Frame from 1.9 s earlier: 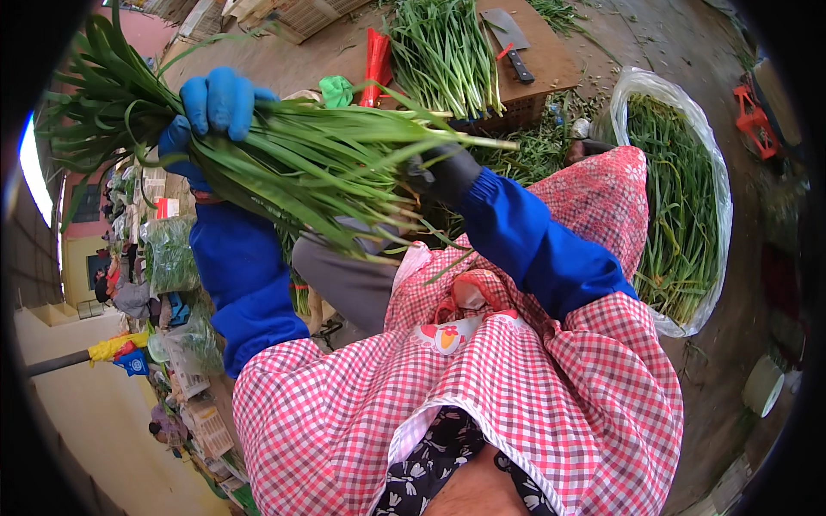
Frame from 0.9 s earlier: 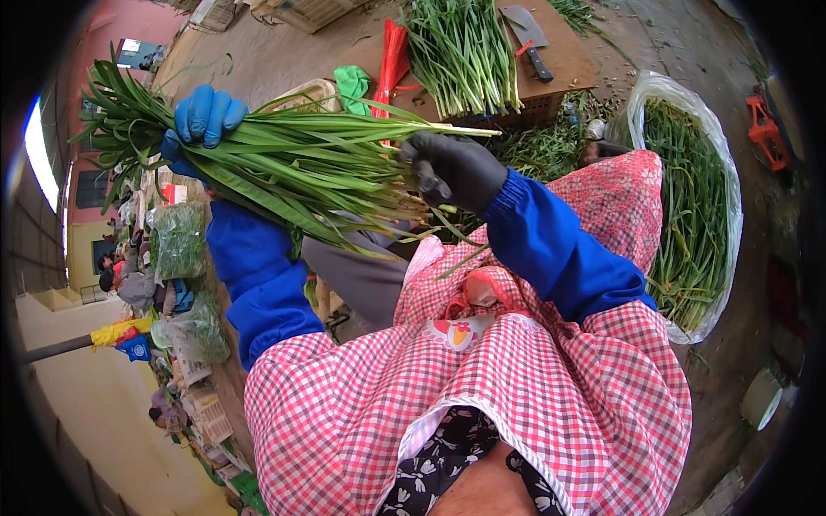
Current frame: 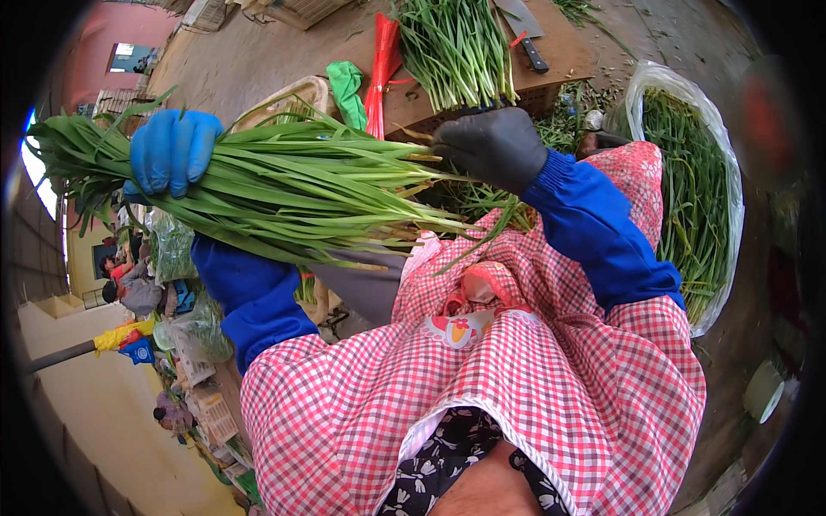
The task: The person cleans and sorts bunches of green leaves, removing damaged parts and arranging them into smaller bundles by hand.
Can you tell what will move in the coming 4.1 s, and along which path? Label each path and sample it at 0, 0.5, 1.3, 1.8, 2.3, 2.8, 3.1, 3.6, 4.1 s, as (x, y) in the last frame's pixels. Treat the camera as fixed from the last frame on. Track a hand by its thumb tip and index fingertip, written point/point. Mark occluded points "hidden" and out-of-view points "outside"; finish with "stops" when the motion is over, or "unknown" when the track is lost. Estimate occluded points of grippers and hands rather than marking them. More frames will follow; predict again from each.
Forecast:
bunch of long green leaves with pale stems: (265, 183) (259, 198) (279, 231) (313, 220) (319, 218) (406, 197) (434, 182) (330, 158) (300, 143)
left hand: (129, 198)/(145, 196) (119, 229)/(132, 221) (135, 276)/(155, 272) (210, 299)/(227, 294) (189, 284)/(208, 282) (260, 209)/(277, 214) (246, 175)/(233, 171) (185, 100)/(201, 89) (195, 129)/(206, 114)
right hand: (452, 153)/(445, 137) (487, 179)/(460, 140) (394, 183)/(372, 146) (414, 156)/(403, 152) (427, 165)/(415, 159) (440, 163)/(439, 159) (493, 178)/(495, 169) (434, 170)/(409, 147) (510, 169)/(500, 190)

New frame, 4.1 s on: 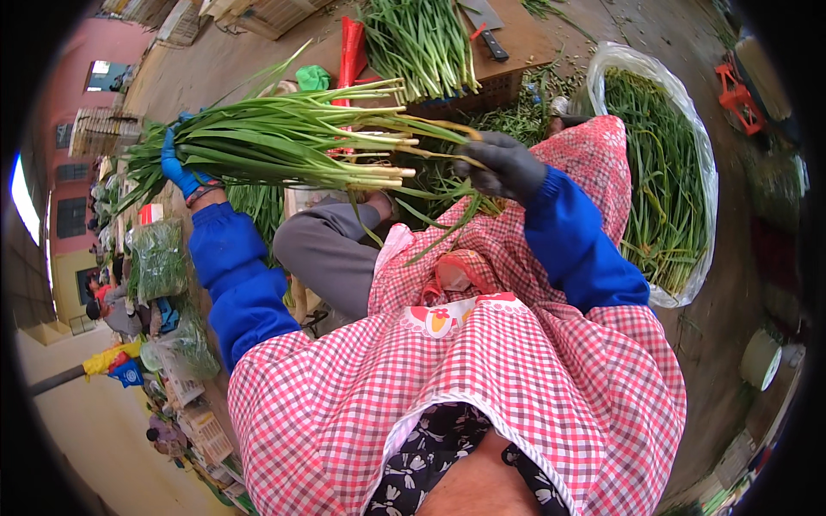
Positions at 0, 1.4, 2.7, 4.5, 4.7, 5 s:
bunch of long green leaves with pale stems: (271, 142) (261, 144) (269, 117) (254, 105) (257, 104) (275, 101)
left hand: (171, 132)/(182, 116) (170, 133)/(180, 122) (164, 123)/(178, 107) (166, 125)/(179, 113) (166, 124)/(181, 112) (179, 116)/(189, 102)
right hand: (470, 145)/(463, 167) (440, 168)/(437, 183) (508, 168)/(498, 167) (475, 195)/(469, 180) (426, 171)/(422, 138) (371, 99)/(367, 111)

